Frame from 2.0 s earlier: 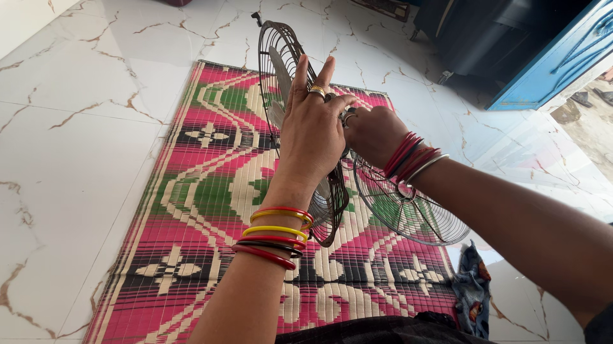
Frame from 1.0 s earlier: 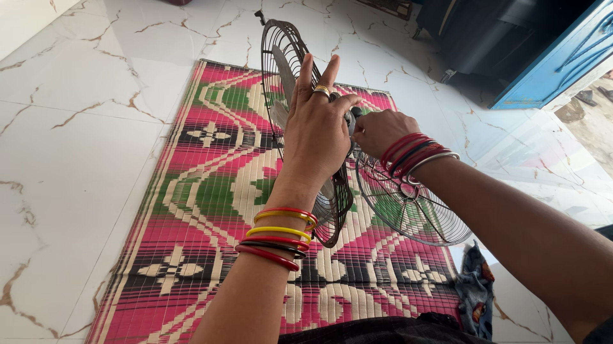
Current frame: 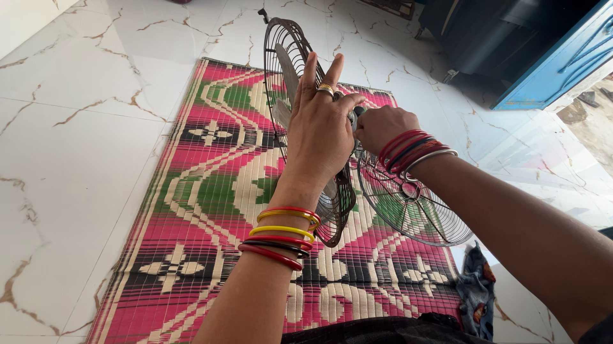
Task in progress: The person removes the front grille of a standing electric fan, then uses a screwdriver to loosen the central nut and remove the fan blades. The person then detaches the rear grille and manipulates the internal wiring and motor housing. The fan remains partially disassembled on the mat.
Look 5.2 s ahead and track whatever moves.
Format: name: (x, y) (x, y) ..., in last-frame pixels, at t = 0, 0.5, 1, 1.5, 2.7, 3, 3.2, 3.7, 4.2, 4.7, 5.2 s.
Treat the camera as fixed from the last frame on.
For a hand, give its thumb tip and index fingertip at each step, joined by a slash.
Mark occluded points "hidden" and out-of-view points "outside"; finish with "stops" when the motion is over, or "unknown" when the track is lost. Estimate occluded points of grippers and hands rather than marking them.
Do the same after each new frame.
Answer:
metal electric fan with rear grille: (317, 138) (316, 137) (316, 138) (316, 138) (317, 139) (317, 138) (318, 139) (318, 138) (316, 138) (318, 136) (348, 140)
black-handled screwdriver: hidden hidden hidden hidden hidden (364, 139) (363, 140) hidden hidden hidden (388, 152)
right hand: (360, 132)/(370, 135) (359, 132)/(370, 136) (360, 134)/(372, 138) (359, 135)/(366, 139) (361, 142)/(362, 139) (361, 142)/(366, 141) (359, 142)/(365, 143) (368, 140)/(368, 142) (361, 136)/(367, 134) (355, 141)/(356, 137) (393, 158)/(387, 142)

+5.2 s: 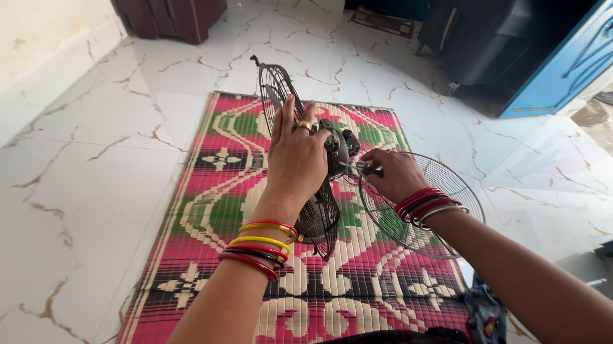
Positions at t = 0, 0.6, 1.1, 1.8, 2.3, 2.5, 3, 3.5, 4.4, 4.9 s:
metal electric fan with rear grille: (321, 162) (321, 167) (317, 169) (319, 168) (320, 167) (320, 168) (320, 167) (333, 171) stops
black-handled screwdriver: (366, 170) (363, 146) (363, 133) (360, 135) (360, 133) (361, 135) (358, 141) (359, 143) stops
left hand: (318, 142)/(328, 137) (343, 145)/(342, 142) (337, 144)/(339, 141) (337, 139)/(336, 142) (340, 138)/(339, 141) (341, 139)/(340, 140) (336, 145)/(336, 144) (357, 150)/(363, 147) (356, 145)/(353, 139) (356, 144)/(360, 138)
right hand: (370, 175)/(365, 160) (358, 155)/(365, 128) (360, 144)/(358, 119) (354, 144)/(357, 125) (356, 142)/(358, 125) (356, 141)/(358, 125) (352, 151)/(358, 137) (348, 157)/(352, 146) (350, 155)/(353, 144) (348, 153)/(359, 142)

